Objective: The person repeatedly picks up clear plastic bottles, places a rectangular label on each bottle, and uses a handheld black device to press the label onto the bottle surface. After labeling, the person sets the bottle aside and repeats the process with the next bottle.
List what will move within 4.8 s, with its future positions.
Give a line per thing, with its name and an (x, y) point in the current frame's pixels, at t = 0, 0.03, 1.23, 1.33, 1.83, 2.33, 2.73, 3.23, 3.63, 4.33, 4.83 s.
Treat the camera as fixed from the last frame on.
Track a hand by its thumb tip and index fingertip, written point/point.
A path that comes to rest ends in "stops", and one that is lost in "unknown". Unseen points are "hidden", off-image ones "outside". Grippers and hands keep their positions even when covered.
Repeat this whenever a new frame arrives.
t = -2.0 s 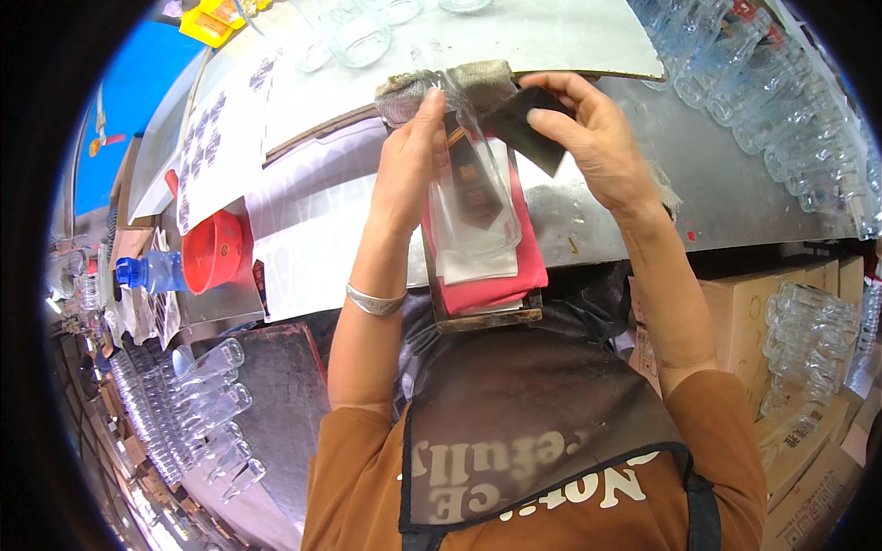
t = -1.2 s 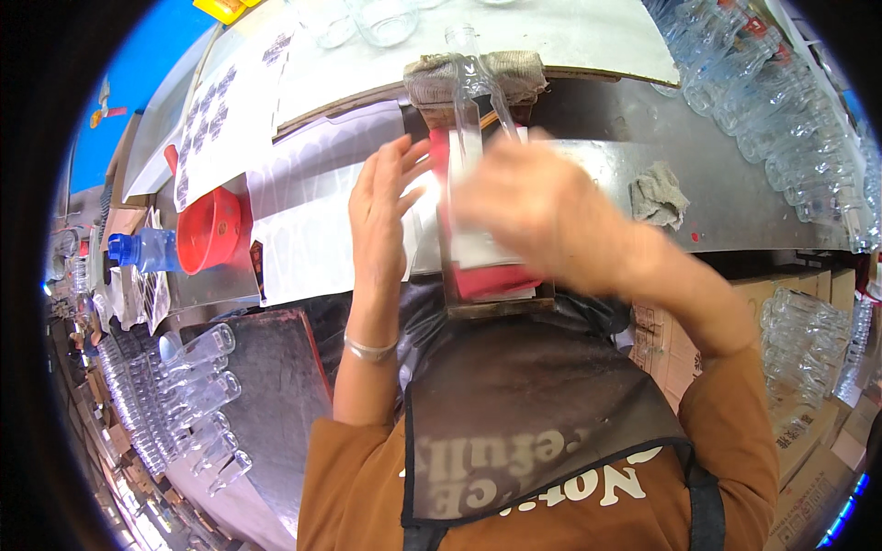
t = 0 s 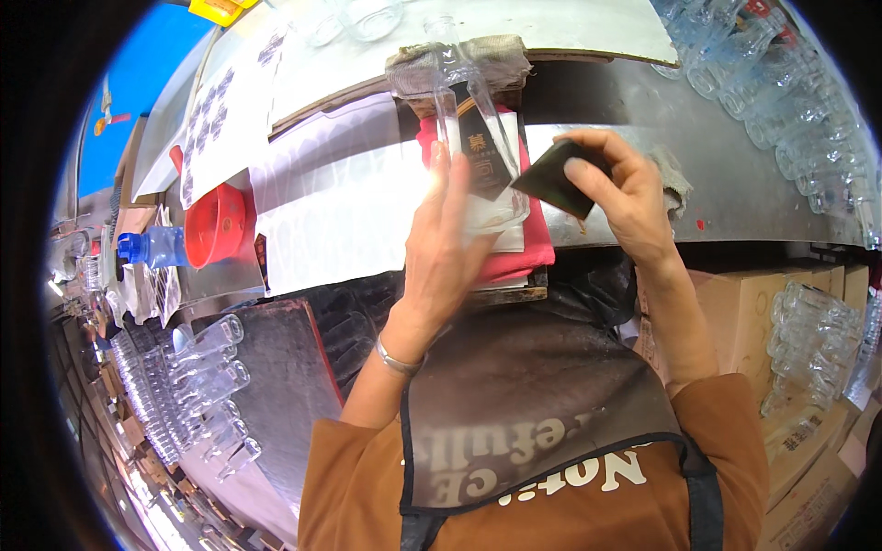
clear bottle: (471, 138) (471, 139) (473, 134) (471, 131) (485, 136) (487, 127) (487, 127) (475, 130) (474, 127) (474, 137) (475, 137)
black scraper card: (558, 179) (554, 168) (579, 261) (573, 271) hidden hidden hidden hidden hidden (580, 250) (545, 226)
transparent barcode label: hidden hidden hidden hidden hidden (221, 124) (246, 117) (283, 118) (479, 136) (474, 145) (475, 143)
left hand: (481, 226)/(453, 150) (481, 226)/(450, 150) (499, 221)/(423, 140) (491, 221)/(433, 148) (497, 232)/(443, 158) (257, 122)/(229, 124) (288, 130)/(252, 121) (287, 129)/(284, 124) (496, 221)/(495, 169) (457, 165)/(452, 114) (474, 163)/(464, 110)
right hand: (568, 164)/(558, 143) (560, 153)/(548, 130) (535, 182)/(513, 191) (528, 200)/(522, 177) (533, 215)/(534, 175) (576, 187)/(574, 168) (573, 202)/(572, 181) (522, 226)/(522, 154) (517, 223)/(519, 153) (530, 185)/(523, 143) (487, 157)/(500, 126)

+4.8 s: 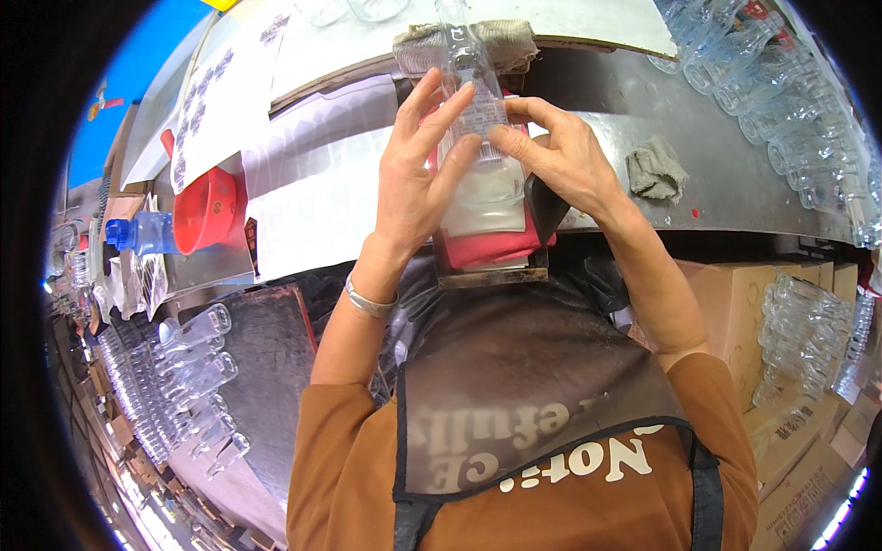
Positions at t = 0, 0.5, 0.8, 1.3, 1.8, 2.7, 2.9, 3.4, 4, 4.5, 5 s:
clear bottle: (478, 117) (481, 118) (480, 116) (483, 113) (491, 115) (481, 116) (482, 118) (483, 112) (471, 124) (249, 354) (213, 401)
black scraper card: (546, 207) (557, 199) (572, 124) (521, 42) (450, 55) (525, 141) (487, 104) (455, 124) (484, 133) (506, 141) (432, 112)
left hand: (479, 140)/(471, 88) (480, 140)/(471, 88) (480, 144)/(475, 91) (495, 186)/(421, 89) (519, 210)/(400, 122) (489, 217)/(402, 132) (500, 216)/(400, 129) (473, 215)/(380, 139) (471, 14)/outside (188, 372)/(180, 356) (186, 408)/(187, 416)
right hand: (491, 136)/(502, 109) (515, 117)/(511, 105) (583, 99)/(563, 92) (519, 47)/(512, 4) (464, 77)/(462, 71) (552, 155)/(540, 130) (499, 75)/(492, 50) (484, 108)/(478, 93) (543, 172)/(535, 149) (524, 135)/(513, 116) (441, 94)/(429, 90)

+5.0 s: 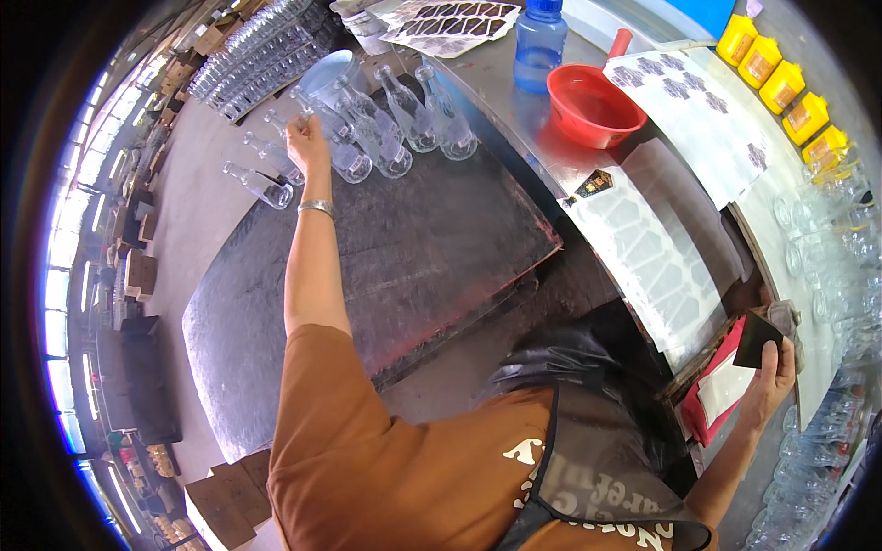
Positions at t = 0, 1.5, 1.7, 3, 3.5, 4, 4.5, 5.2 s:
black scraper card: (757, 340) (736, 450) (710, 447) (701, 437) (704, 452) (709, 451) (706, 448) (701, 449)
clear bottle: hidden (764, 334) (761, 360) (756, 360) (755, 367) stops
black tie-shaped label: (593, 185) (593, 185) (593, 185) (593, 185) (593, 185) (593, 185) (603, 215) (598, 216)
left hand: (315, 115)/(301, 117) (776, 341)/(777, 305) (751, 368)/(750, 335) (728, 389)/(752, 351) (672, 261)/(668, 218) (617, 281)/(625, 235) (580, 251)/(605, 231) (576, 236)/(599, 228)
right hand: (769, 345)/(768, 334) (767, 413)/(757, 405) (741, 406)/(758, 393) (736, 395)/(737, 381) (741, 416)/(739, 397) (741, 418)/(741, 403) (737, 418)/(738, 403) (733, 414)/(732, 402)

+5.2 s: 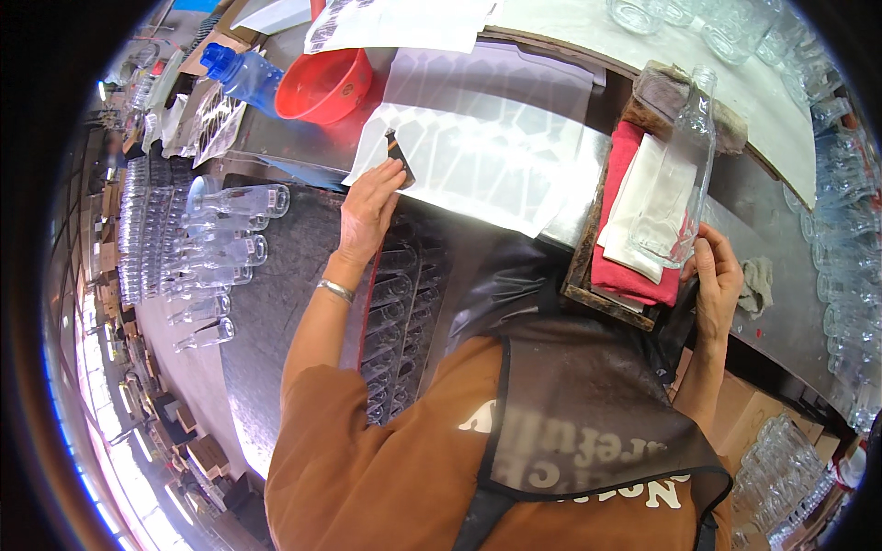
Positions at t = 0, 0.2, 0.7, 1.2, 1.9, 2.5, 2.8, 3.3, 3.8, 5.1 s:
black tie-shaped label: (398, 160) (396, 159) (394, 167) (393, 164) (266, 104) (314, 74) (455, 16) (778, 186) (757, 213) (724, 209)
left hand: (395, 192)/(402, 171) (394, 190)/(394, 177) (373, 170)/(378, 171) (397, 199)/(398, 180) (243, 108)/(252, 103) (311, 61)/(315, 66) (415, 1)/(429, 5) (675, 212)/(692, 208) (673, 186)/(686, 133) (652, 205)/(644, 154)
right hand: (699, 242)/(692, 225) (698, 241)/(691, 224) (698, 239)/(691, 223) (700, 236)/(693, 221) (699, 235)/(691, 220) (717, 249)/(710, 231) (684, 266)/(701, 225) (657, 271)/(687, 222) (699, 223)/(685, 196) (683, 221)/(681, 195)

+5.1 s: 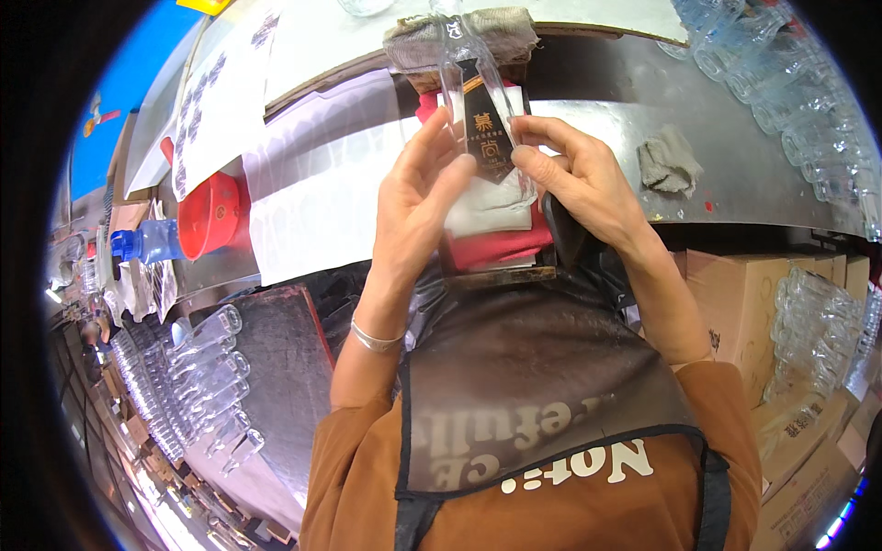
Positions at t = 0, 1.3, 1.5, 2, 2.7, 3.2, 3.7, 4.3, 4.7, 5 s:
black scraper card: (565, 227) (569, 216) (560, 217) (560, 218) (528, 44) (496, 13) (529, 132) (550, 127) (548, 128) (554, 56)
left hand: (469, 161)/(446, 115) (475, 136)/(446, 76) (481, 138)/(463, 78) (483, 139)/(467, 81) (483, 141)/(467, 81) (485, 144)/(469, 84) (438, 35)/(447, 82) (441, 44)/(462, 90) (436, 56)/(472, 87) (400, 71)/(447, 87)
right hand: (516, 153)/(514, 125) (529, 137)/(511, 133) (516, 149)/(508, 130) (512, 152)/(510, 129) (534, 29)/(522, 10) (495, 7)/outside (550, 125)/(527, 100) (482, 45)/(500, 96) (473, 46)/(488, 98) (550, 29)/(528, 13)

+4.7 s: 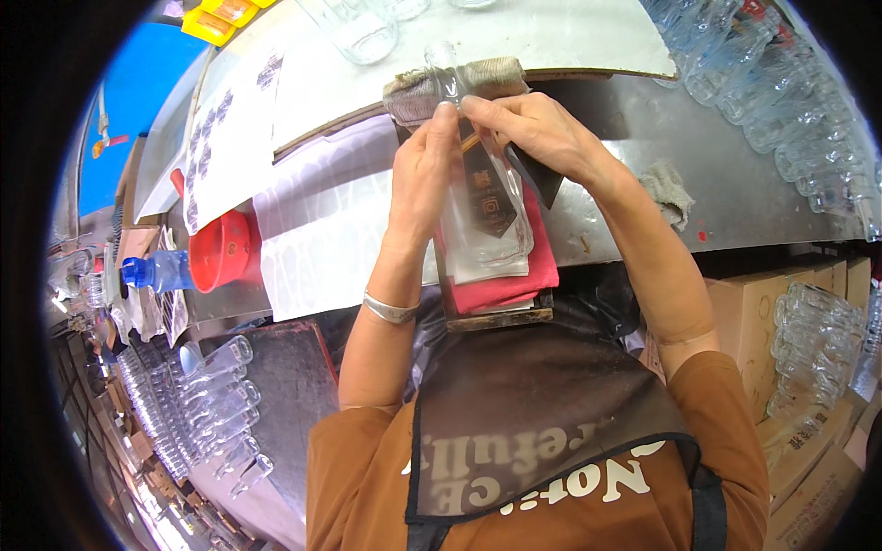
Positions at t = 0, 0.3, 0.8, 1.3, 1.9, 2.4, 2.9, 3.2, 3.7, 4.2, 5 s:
black scraper card: (542, 175) (544, 106) (494, 78) (479, 281) (526, 111) (561, 273) (475, 85) (481, 117) (490, 171) (587, 230) hidden
clear bottle: (477, 168) (477, 167) (479, 171) (473, 166) (482, 172) (478, 178) (478, 173) (469, 164) (482, 175) (480, 173) (460, 155)
black tie-shaped label: (485, 189) (484, 184) (486, 188) (486, 176) (489, 186) (482, 187) (487, 186) (481, 173) (495, 204) (483, 181) (463, 172)
left hand: (434, 108)/(470, 133) (400, 126)/(446, 135) (398, 157)/(432, 156) (409, 233)/(391, 192) (491, 259)/(421, 174) (486, 259)/(420, 180) (495, 262)/(418, 179) (497, 258)/(417, 182) (496, 263)/(415, 180) (514, 252)/(424, 168) (464, 233)/(392, 159)
right hand: (468, 99)/(484, 146) (538, 81)/(518, 63) (492, 66)/(479, 40) (494, 246)/(462, 233) (513, 139)/(493, 113) (561, 262)/(538, 243) (485, 81)/(464, 50) (497, 269)/(467, 255) (500, 156)/(484, 136) (568, 199)/(542, 208) (559, 221)/(560, 186)

